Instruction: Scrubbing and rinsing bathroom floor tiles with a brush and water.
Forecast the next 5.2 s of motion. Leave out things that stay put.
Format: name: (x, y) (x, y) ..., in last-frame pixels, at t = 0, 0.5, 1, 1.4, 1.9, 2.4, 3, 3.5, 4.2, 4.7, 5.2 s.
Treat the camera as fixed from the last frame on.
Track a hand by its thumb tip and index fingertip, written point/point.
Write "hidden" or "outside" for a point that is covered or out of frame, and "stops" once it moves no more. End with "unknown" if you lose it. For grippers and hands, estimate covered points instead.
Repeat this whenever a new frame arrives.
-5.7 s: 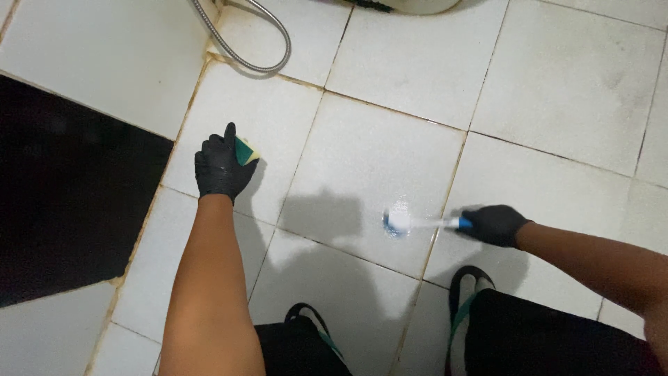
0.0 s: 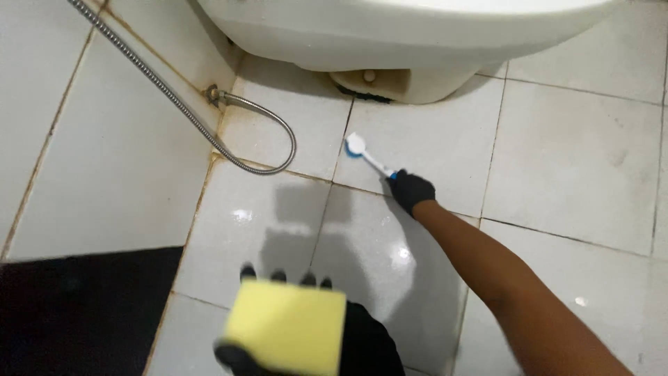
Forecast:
white and blue scrub brush: (369, 159) (386, 138) (372, 127) (374, 129) (392, 108) (481, 122) (378, 164) (372, 167) (357, 169) (359, 146) (496, 153)
green and yellow sponge: (286, 326) (330, 133) (347, 153) (341, 151) (343, 150) (336, 145) (337, 144) (331, 147) (331, 147) (330, 148) (324, 150)
left hand: (226, 350)/(248, 321) (340, 138)/(311, 111) (351, 162)/(337, 129) (349, 159)/(326, 128) (357, 156)/(330, 127) (350, 146)/(318, 122) (346, 153)/(324, 118) (339, 157)/(321, 120) (337, 155)/(318, 121) (337, 159)/(318, 124) (331, 160)/(313, 126)
right hand: (388, 178)/(402, 177) (401, 156)/(413, 149) (393, 149)/(401, 146) (395, 144)/(408, 140) (407, 126)/(421, 134) (496, 144)/(511, 165) (405, 187)/(415, 178) (394, 190)/(402, 187) (370, 191)/(383, 187) (376, 174)/(386, 174) (497, 181)/(509, 192)

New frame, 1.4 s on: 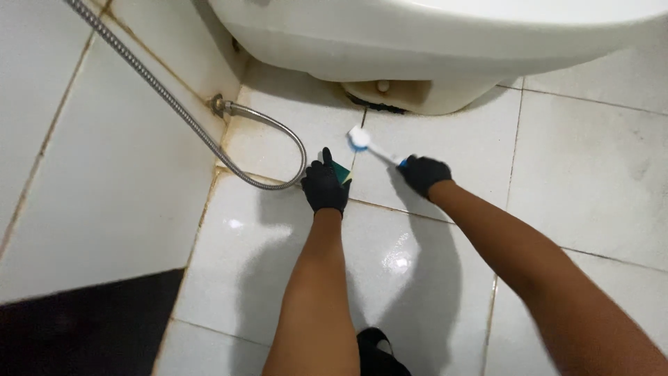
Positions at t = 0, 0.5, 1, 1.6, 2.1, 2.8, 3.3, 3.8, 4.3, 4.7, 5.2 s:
white and blue scrub brush: (376, 151) (394, 127) (485, 144) (380, 188) (374, 191) (357, 193) (360, 170) (500, 176) (487, 218) (521, 224) (512, 235)
green and yellow sponge: (340, 172) (343, 172) (336, 166) (337, 166) (331, 169) (331, 169) (330, 169) (324, 172) (331, 170) (331, 173) (386, 165)
left hand: (349, 180)/(325, 148) (358, 177)/(329, 147) (350, 168)/(317, 143) (347, 175)/(324, 139) (338, 179)/(320, 141) (336, 177)/(317, 142) (336, 180)/(317, 144) (331, 182)/(312, 147) (339, 178)/(323, 142) (341, 183)/(323, 148) (394, 180)/(390, 134)
right hand: (398, 168)/(410, 162) (410, 147)/(423, 154) (501, 168)/(516, 189) (408, 214)/(418, 203) (397, 218)/(404, 212) (372, 217)/(384, 211) (378, 200)/(387, 198) (502, 206)/(513, 216) (506, 249)/(516, 252) (544, 252)/(555, 257) (544, 261)/(547, 266)

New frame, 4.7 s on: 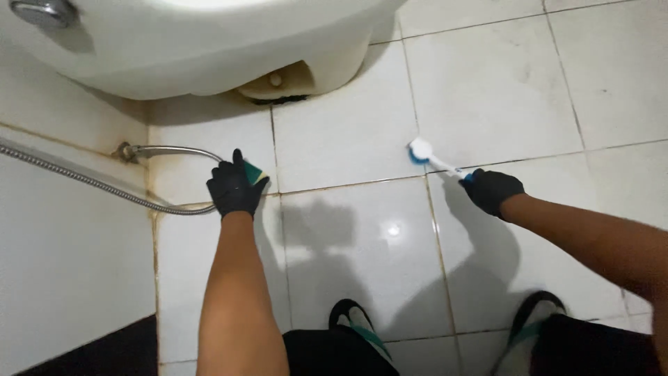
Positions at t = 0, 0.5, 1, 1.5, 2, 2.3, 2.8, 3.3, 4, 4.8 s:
white and blue scrub brush: (438, 164) (439, 178) (466, 186) (503, 166) (480, 178) (573, 180) (566, 187) (538, 191) (578, 196) (514, 176)
green and yellow sponge: (252, 172) (291, 148) (350, 157) (361, 165) (359, 166) (352, 168) (357, 165) (365, 167) (362, 172) (365, 174)
left hand: (265, 179)/(236, 151) (304, 160)/(284, 118) (366, 170)/(342, 118) (370, 174)/(357, 123) (369, 178)/(358, 125) (362, 178)/(347, 128) (371, 179)/(357, 128) (377, 180)/(366, 128) (373, 185)/(359, 136) (374, 188)/(364, 140)
right hand: (462, 183)/(479, 185) (471, 192)/(480, 195) (491, 204)/(491, 210) (525, 188)/(525, 203) (501, 199)/(503, 206) (581, 209)/(581, 234) (570, 213)/(578, 229) (556, 218)/(559, 230) (591, 225)/(594, 250) (526, 200)/(524, 216)

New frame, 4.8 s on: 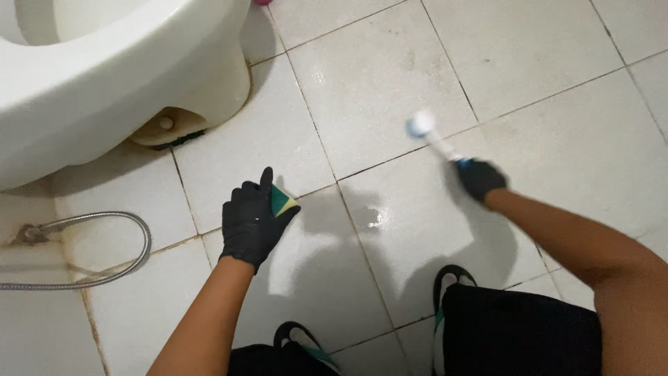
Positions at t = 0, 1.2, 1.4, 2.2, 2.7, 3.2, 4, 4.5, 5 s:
white and blue scrub brush: (438, 143) (479, 109) (495, 105) (451, 117) (471, 108) (458, 73) (443, 72) (460, 96) (462, 109)
green and yellow sponge: (282, 201) (287, 204) (284, 205) (283, 205) (283, 208) (283, 211) (266, 230) (249, 248) (266, 234)
left hand: (296, 210)/(270, 169) (302, 214)/(273, 172) (297, 214)/(268, 174) (297, 217)/(270, 171) (298, 217)/(272, 175) (297, 219)/(274, 177) (285, 242)/(255, 190) (264, 260)/(234, 205) (282, 249)/(254, 194)
right hand: (455, 164)/(464, 177) (497, 127)/(512, 153) (511, 123)/(527, 151) (468, 146)/(477, 158) (484, 135)/(499, 147) (464, 93)/(477, 106) (455, 89)/(467, 109) (476, 116)/(490, 138) (484, 129)/(495, 151)

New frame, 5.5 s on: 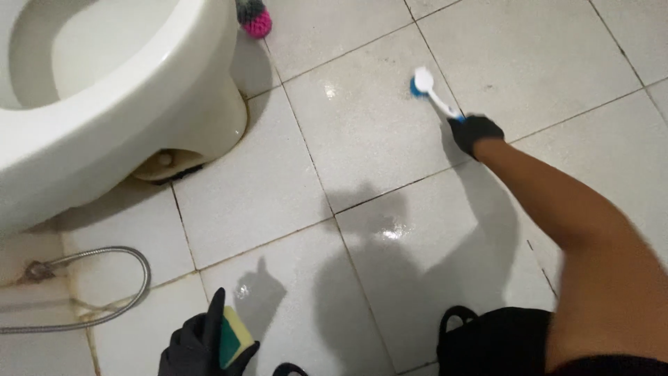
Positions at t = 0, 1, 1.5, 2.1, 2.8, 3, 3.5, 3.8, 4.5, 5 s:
white and blue scrub brush: (436, 98) (414, 90) (403, 83) (413, 101) (386, 160) (377, 180) (329, 186) (332, 182) (399, 184) (388, 194)
green and yellow sponge: (233, 337) (235, 351) (242, 349) (241, 330) (233, 325) (236, 333) (193, 367) outside outside outside
left hand: (253, 347)/(218, 292) (255, 360)/(227, 303) (263, 359)/(234, 301) (268, 338)/(241, 282) (276, 330)/(250, 277) (277, 333)/(259, 277) (242, 345)/(218, 305) (214, 360)/(182, 336) outside unknown
right hand: (449, 119)/(463, 136) (430, 112)/(443, 125) (416, 105)/(428, 119) (425, 121)/(439, 139) (408, 185)/(422, 188) (397, 189)/(414, 193) (354, 198)/(372, 197) (354, 192)/(371, 183) (407, 197)/(425, 197) unknown

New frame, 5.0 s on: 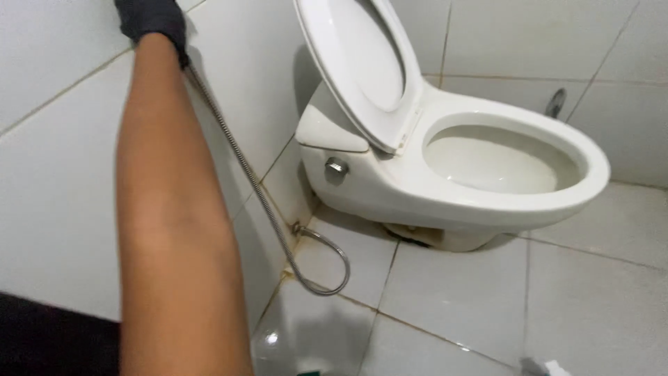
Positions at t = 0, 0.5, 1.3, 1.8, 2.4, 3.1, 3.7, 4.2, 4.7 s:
white and blue scrub brush: (570, 327) (561, 328) (571, 284) (547, 296) (538, 298) (625, 299) (571, 289) (534, 297) (514, 298)
chrome bidet sprayer with hose: hidden hidden (462, 299) (457, 307) (455, 314) (449, 322) (443, 321) (442, 317) (424, 303)

